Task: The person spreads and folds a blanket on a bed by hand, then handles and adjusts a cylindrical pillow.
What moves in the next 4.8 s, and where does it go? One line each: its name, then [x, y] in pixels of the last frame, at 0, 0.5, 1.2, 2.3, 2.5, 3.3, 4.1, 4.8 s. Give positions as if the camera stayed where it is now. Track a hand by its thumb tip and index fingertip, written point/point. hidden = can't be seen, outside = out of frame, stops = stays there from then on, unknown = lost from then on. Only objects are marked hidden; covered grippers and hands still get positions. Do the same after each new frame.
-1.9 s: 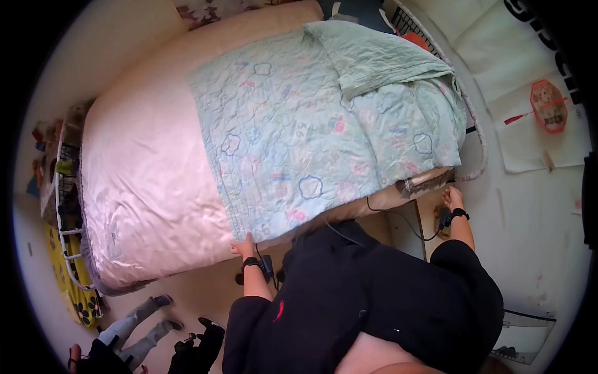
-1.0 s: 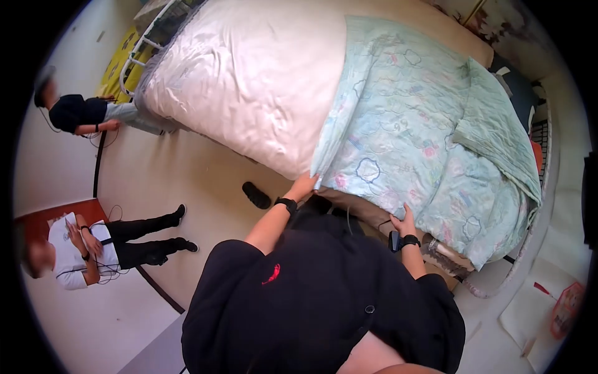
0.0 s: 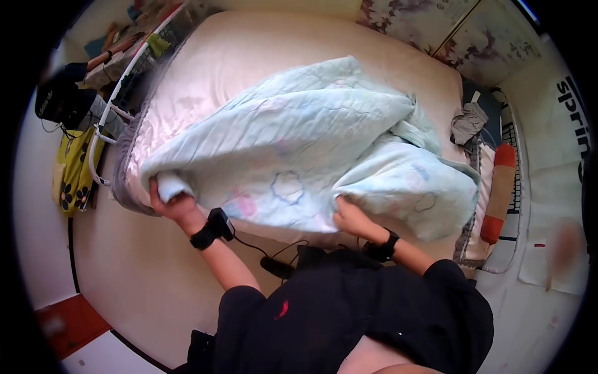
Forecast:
light green patterned quilted blanket: [318, 150] [306, 156] [349, 186] [444, 220] [397, 203] [397, 198] [403, 200] [400, 191]
left hand: [153, 186]/[155, 172] [329, 260]/[326, 259] [381, 273]/[374, 274] [268, 234]/[275, 219] [323, 232]/[328, 227] [332, 265]/[332, 257] [333, 263]/[326, 246] [360, 225]/[359, 224]
right hand: [337, 213]/[336, 199] [331, 175]/[324, 179] [354, 213]/[351, 208] [522, 214]/[518, 202] [469, 202]/[472, 200] [432, 192]/[429, 176] [421, 256]/[420, 252] [414, 255]/[411, 252]

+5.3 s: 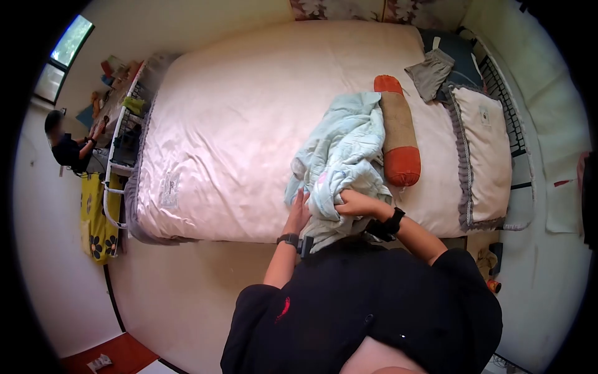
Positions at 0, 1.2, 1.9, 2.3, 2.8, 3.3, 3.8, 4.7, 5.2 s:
light green patterned quilted blanket: [341, 168] [311, 153] [268, 57] [287, 168] [273, 162] [229, 50] [288, 102] [317, 153] [325, 151]
left hand: [304, 196]/[306, 191] [188, 114]/[198, 113] [120, 178]/[126, 169] [250, 277]/[254, 280] [256, 241]/[255, 245] [60, 122]/[63, 118] [115, 202]/[108, 202] [195, 250]/[196, 251] [206, 202]/[205, 198]
right hand: [336, 210]/[327, 201] [444, 44]/[440, 44] [546, 121]/[542, 119] [428, 237]/[427, 238] [381, 217]/[382, 215] unknown

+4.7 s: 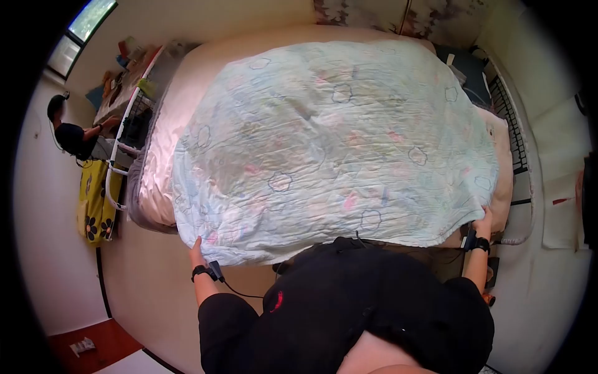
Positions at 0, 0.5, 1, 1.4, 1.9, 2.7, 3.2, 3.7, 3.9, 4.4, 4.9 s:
light green patterned quilted blanket: [335, 150] [342, 149] [357, 153] [361, 146] [359, 142] [267, 152] [258, 169] [252, 165] [244, 169] [209, 176] [207, 173]
left hand: [199, 236]/[199, 238] [219, 186]/[218, 183] [327, 221]/[323, 214] [355, 191]/[350, 179] [341, 181]/[344, 181] [227, 241]/[234, 239] [207, 228]/[211, 222] [222, 246]/[226, 239] [220, 247]/[222, 240] [216, 237]/[211, 228] [196, 222]/[199, 218]
right hand: [478, 211]/[479, 205] [464, 223]/[460, 220] [462, 215]/[460, 213] [462, 221]/[466, 210] [463, 229]/[464, 222] [267, 225]/[260, 226] [270, 227]/[269, 222] [258, 220]/[264, 203] [249, 217]/[255, 204] [197, 237]/[191, 225] [205, 225]/[193, 217]

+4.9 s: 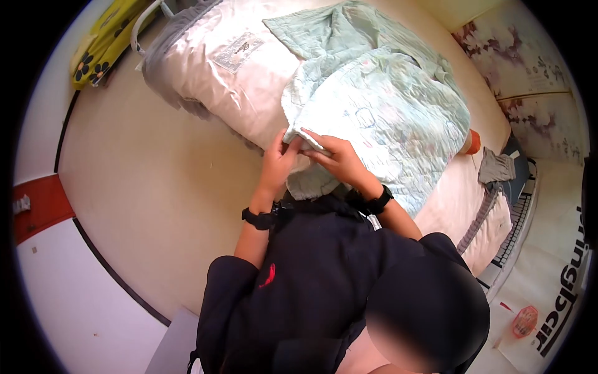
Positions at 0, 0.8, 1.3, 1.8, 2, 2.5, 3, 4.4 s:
light green patterned quilted blanket: [369, 103] [419, 128] [410, 146] [480, 167] [390, 130] [380, 118] [549, 76] [441, 136]
left hand: [299, 139]/[300, 134] [357, 93]/[356, 83] outside [220, 17]/[231, 12] [211, 140]/[218, 141] [288, 108]/[292, 116] unknown
right hand: [313, 151]/[306, 132] [375, 164]/[391, 143] [388, 249]/[389, 243] [499, 272]/[510, 267] [406, 262]/[408, 253] [397, 233]/[393, 234] unknown

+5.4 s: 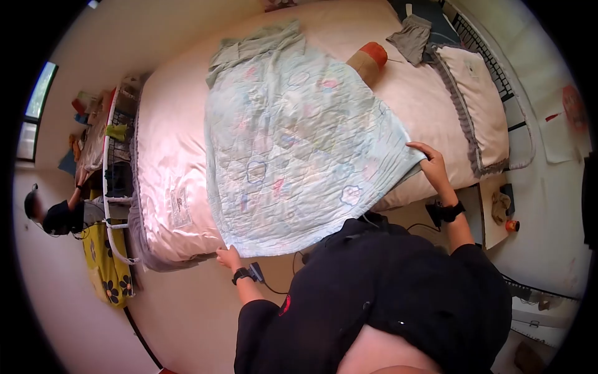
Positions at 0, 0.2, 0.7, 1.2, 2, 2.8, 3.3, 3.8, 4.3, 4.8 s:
light green patterned quilted blanket: [294, 150] [280, 137] [275, 138] [270, 138] [273, 134] [305, 145] [316, 126] [315, 135] stops
orange and tan cylindrical pillow: [364, 67] [364, 67] [364, 67] [351, 69] [409, 140] [478, 48] [475, 55] stops
left hand: [230, 240]/[222, 244] [277, 202]/[281, 197] [279, 225]/[277, 217] [305, 252]/[298, 246] [321, 208]/[320, 208] [435, 185]/[430, 184] [435, 196]/[429, 192] [502, 130]/[487, 109] [496, 116]/[491, 114] [515, 125]/[509, 120]
right hand: [422, 160]/[409, 146] [349, 192]/[331, 189] [353, 164]/[344, 159] [332, 95]/[327, 99] [427, 177]/[424, 171] [490, 86]/[492, 77] [471, 93]/[468, 83] [496, 45]/[490, 34] [483, 60]/[487, 59] [528, 38]/[519, 25]

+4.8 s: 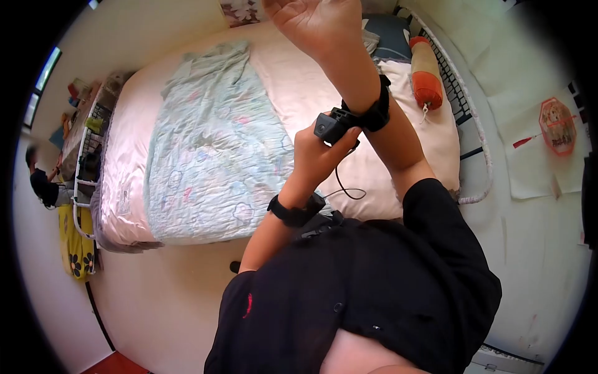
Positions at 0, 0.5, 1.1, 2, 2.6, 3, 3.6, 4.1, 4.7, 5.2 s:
light green patterned quilted blanket: [220, 150] [220, 150] [225, 164] [218, 154] [223, 173] [215, 208] [191, 199] [165, 105] [241, 165] [237, 142]
left hand: [356, 132]/[349, 126] [330, 148]/[315, 125] [310, 206]/[308, 222] [280, 200]/[267, 204] [252, 293]/[241, 281] outside/[212, 366] [93, 272]/[93, 262] [47, 195]/[37, 199] [180, 249]/[187, 244] [158, 163]/[165, 157]
right hand: outside outside [328, 162]/[322, 153] [304, 223]/[309, 216] [286, 163]/[286, 168] [271, 155]/[268, 157] [272, 74]/[271, 75] outside [343, 232]/[341, 235] [325, 125]/[321, 127]

